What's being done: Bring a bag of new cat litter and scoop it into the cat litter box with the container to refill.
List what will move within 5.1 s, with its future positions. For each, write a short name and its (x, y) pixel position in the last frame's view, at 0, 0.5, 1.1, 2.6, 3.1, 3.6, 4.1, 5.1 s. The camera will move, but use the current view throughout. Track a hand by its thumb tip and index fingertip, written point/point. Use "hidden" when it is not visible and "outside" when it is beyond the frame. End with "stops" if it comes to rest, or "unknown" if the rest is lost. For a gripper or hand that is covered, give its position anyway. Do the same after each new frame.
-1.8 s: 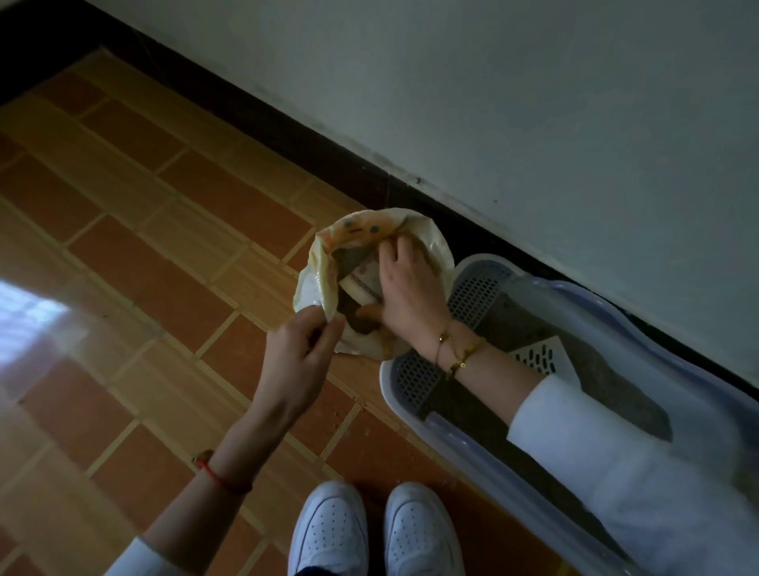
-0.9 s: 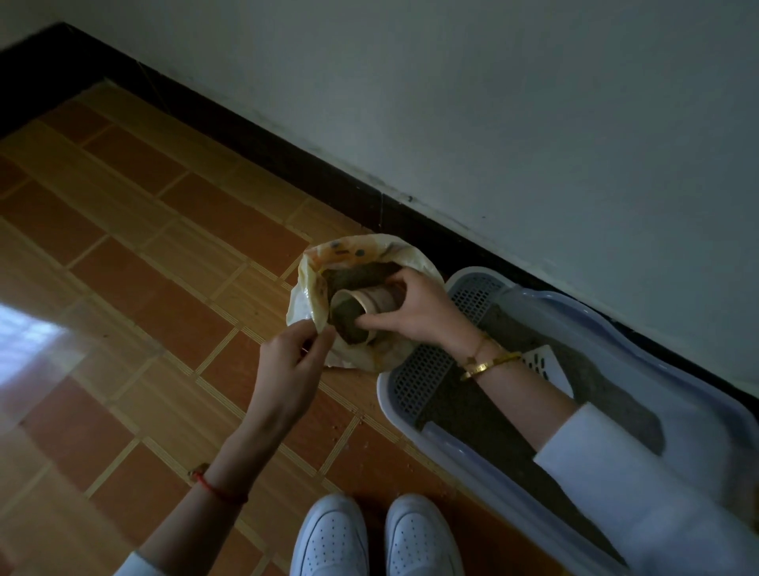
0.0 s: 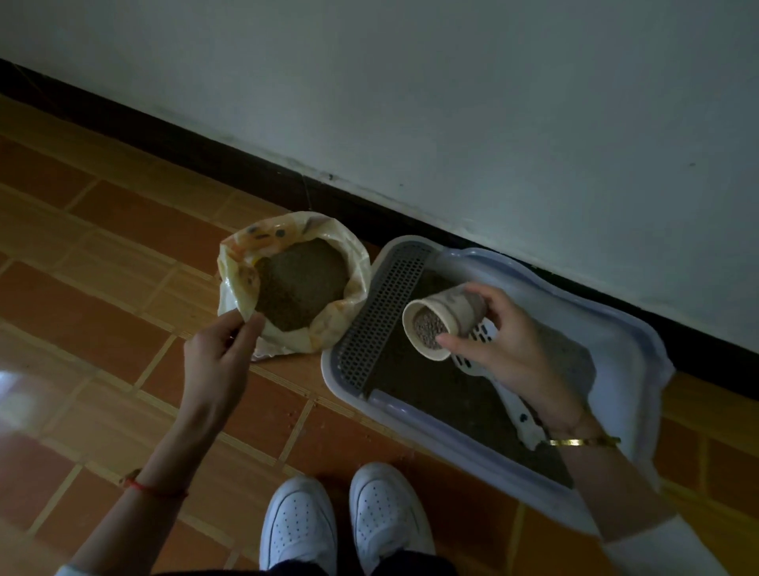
plastic bag of cat litter: (294, 285) (294, 285) (289, 283) (285, 281) (294, 286) (293, 286) (293, 286) (273, 278)
patterned paper cup: (444, 319) (446, 316) (374, 234) (308, 281) (450, 314) (449, 309) (454, 290) (280, 283)
right hand: (439, 342)/(463, 287) (433, 352)/(453, 282) (363, 276)/(398, 191) (327, 289)/(337, 252) (444, 331)/(470, 279) (436, 343)/(460, 275) (449, 329)/(463, 255) (293, 310)/(274, 246)

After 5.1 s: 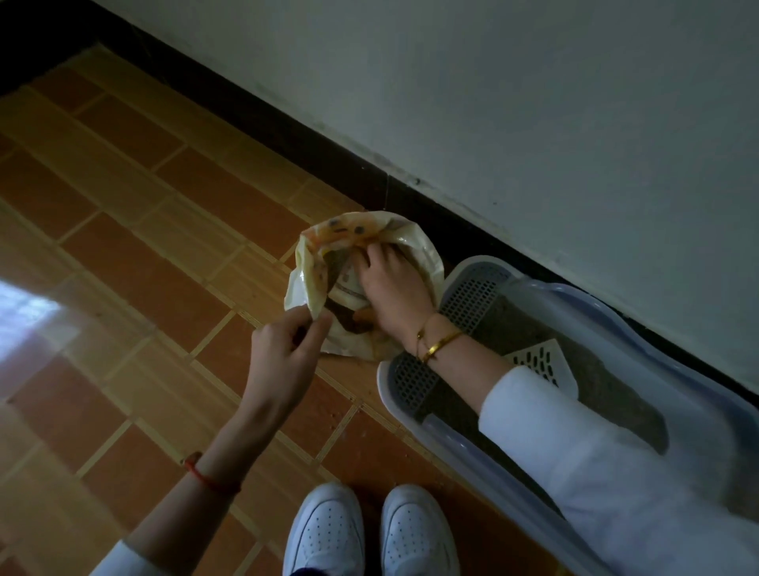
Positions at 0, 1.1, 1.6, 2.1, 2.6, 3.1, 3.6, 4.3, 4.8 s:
plastic bag of cat litter: (356, 283) (366, 292) (377, 296) (377, 296) (377, 296) (361, 285) (354, 275) (235, 204) hidden
patterned paper cup: (353, 285) (433, 294) (532, 339) (545, 353) (557, 312) (362, 289) (356, 288) (233, 206) hidden
left hand: (328, 315)/(337, 334) (336, 317)/(349, 333) (340, 322)/(348, 346) (340, 319)/(344, 352) (338, 319)/(344, 351) (329, 315)/(339, 338) (313, 292)/(323, 315) (109, 209)/(146, 222) unknown
right hand: (359, 314)/(353, 246) (457, 311)/(459, 274) (516, 361)/(561, 299) (531, 389)/(557, 312) (525, 349)/(590, 268) (350, 308)/(382, 247) (407, 239)/(432, 220) (345, 162)/(370, 199) unknown

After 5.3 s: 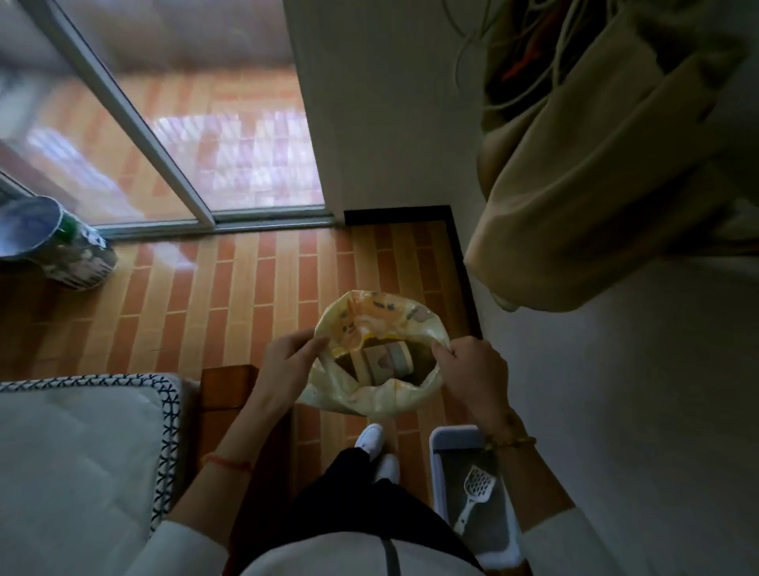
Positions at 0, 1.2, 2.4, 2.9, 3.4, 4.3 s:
plastic bag of cat litter: (377, 354) (399, 365) outside hidden hidden hidden
left hand: (326, 334)/(341, 341) (385, 303)/(371, 321) unknown
right hand: (439, 341)/(448, 371) (445, 432)/(418, 466) unknown

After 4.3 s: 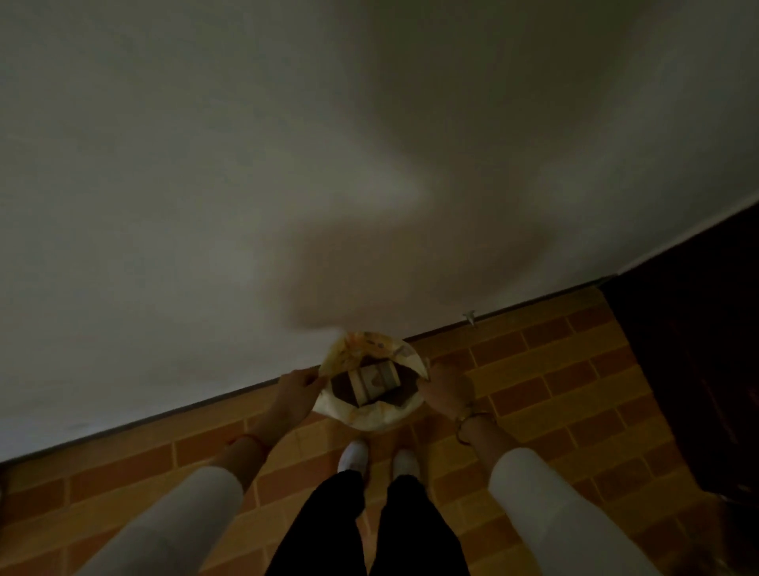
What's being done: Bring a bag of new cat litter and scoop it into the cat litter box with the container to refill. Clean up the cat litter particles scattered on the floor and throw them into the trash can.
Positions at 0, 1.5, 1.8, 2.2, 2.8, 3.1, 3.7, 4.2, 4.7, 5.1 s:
left hand: (324, 377)/(326, 392) (353, 394)/(356, 399) (348, 390)/(343, 383) (317, 392)/(303, 367) (216, 527)/(172, 482) outside outside unknown
right hand: (420, 376)/(429, 390) (398, 377)/(403, 385) (393, 371)/(397, 363) (381, 349)/(378, 326) (351, 373)/(333, 327) (283, 460)/(246, 412) outside unknown

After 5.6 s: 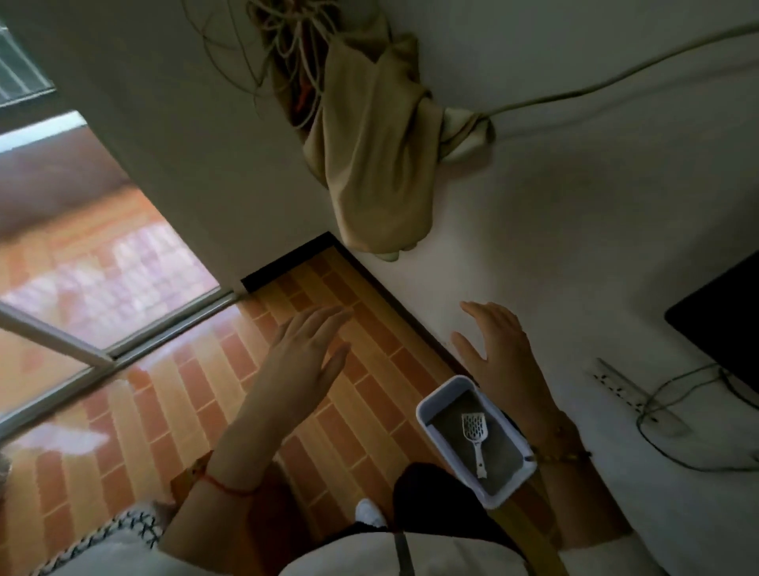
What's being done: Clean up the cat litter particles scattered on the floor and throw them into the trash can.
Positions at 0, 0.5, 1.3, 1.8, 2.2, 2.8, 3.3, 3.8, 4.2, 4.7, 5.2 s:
left hand: (348, 344)/(348, 316) (417, 251)/(433, 229) (395, 253)/(421, 253) (386, 308)/(407, 314) unknown
right hand: (452, 335)/(462, 307) (487, 277)/(504, 264) (430, 297)/(457, 306) (395, 348)/(417, 365) (406, 385)/(420, 391) (417, 381)/(427, 383) (414, 385)/(418, 391) (408, 370)/(408, 371) (423, 378)/(428, 384) (421, 381)/(421, 381) (407, 371)/(407, 375)

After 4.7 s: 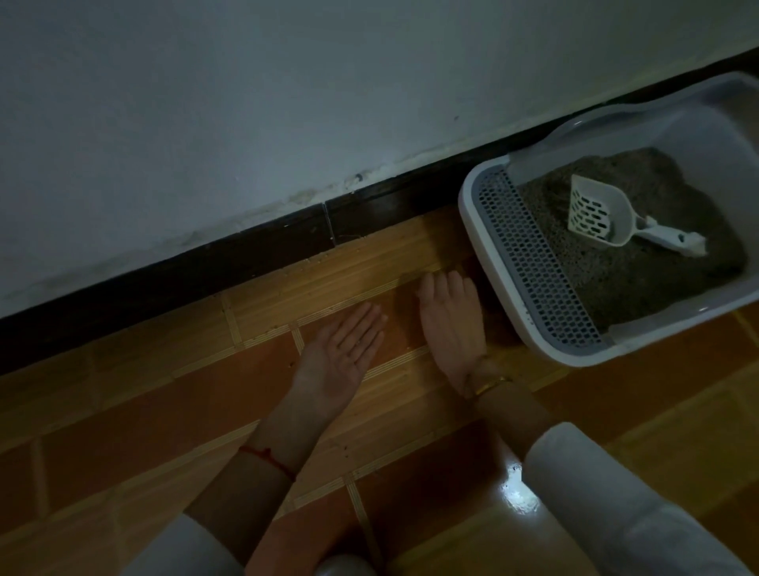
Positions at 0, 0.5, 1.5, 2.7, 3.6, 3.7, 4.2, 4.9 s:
left hand: (344, 323)/(375, 313) (359, 338)/(382, 331) (345, 319)/(369, 309) (347, 318)/(374, 312) (371, 343)/(393, 338) (371, 345)/(395, 339) (415, 367)/(434, 367) (451, 394)/(473, 399)
right hand: (434, 294)/(431, 295) (404, 327)/(415, 333) (442, 287)/(441, 279) (429, 271)/(426, 268) (462, 320)/(459, 326) (443, 325)/(438, 332) (510, 367)/(520, 381) (467, 407)/(475, 410)

